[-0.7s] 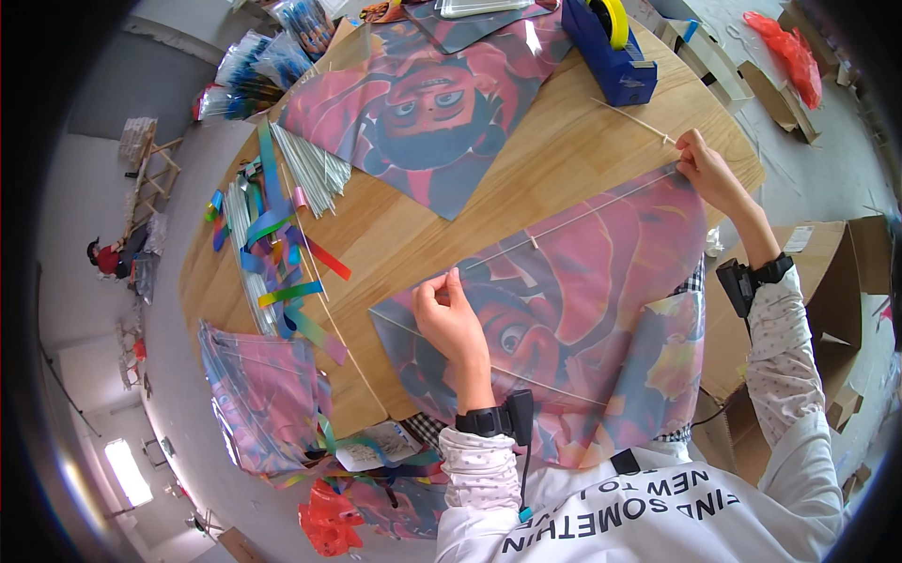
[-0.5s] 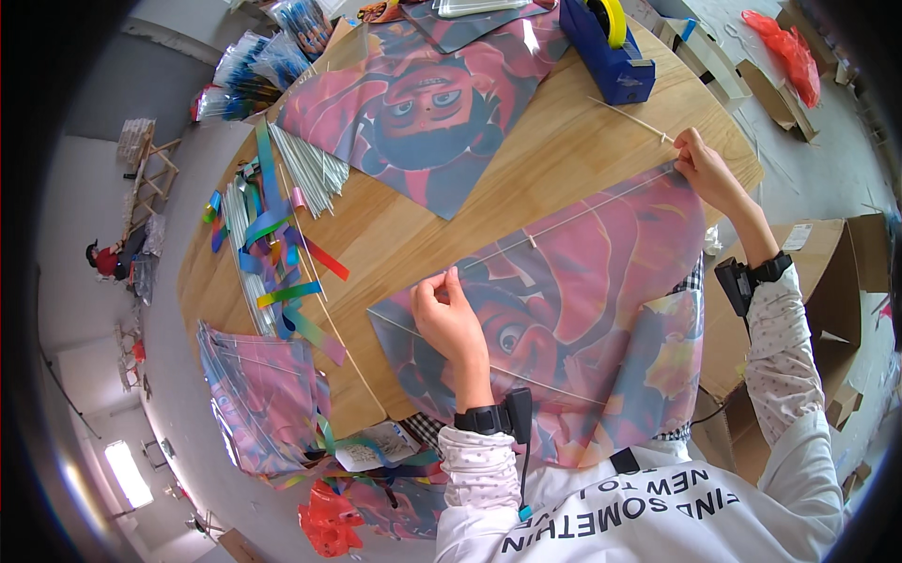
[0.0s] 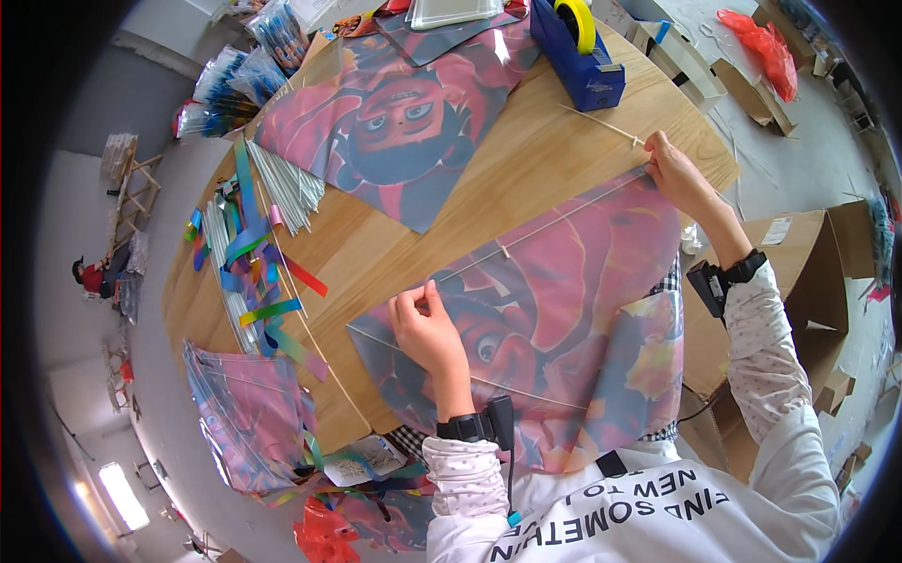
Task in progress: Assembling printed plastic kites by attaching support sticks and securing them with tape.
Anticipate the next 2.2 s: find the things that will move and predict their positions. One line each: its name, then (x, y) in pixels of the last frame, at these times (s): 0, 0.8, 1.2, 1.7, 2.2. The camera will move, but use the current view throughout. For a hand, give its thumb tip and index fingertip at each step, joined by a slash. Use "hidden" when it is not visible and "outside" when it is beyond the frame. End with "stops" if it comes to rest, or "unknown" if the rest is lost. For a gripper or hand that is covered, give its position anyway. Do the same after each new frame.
left hand: (429, 284)/(426, 295) (435, 286)/(410, 271) (507, 298)/(478, 257) (496, 299)/(469, 258) (489, 302)/(463, 262)
right hand: (651, 167)/(650, 149) (662, 159)/(668, 148) (513, 280)/(485, 262) (543, 265)/(513, 242) (642, 208)/(619, 186)

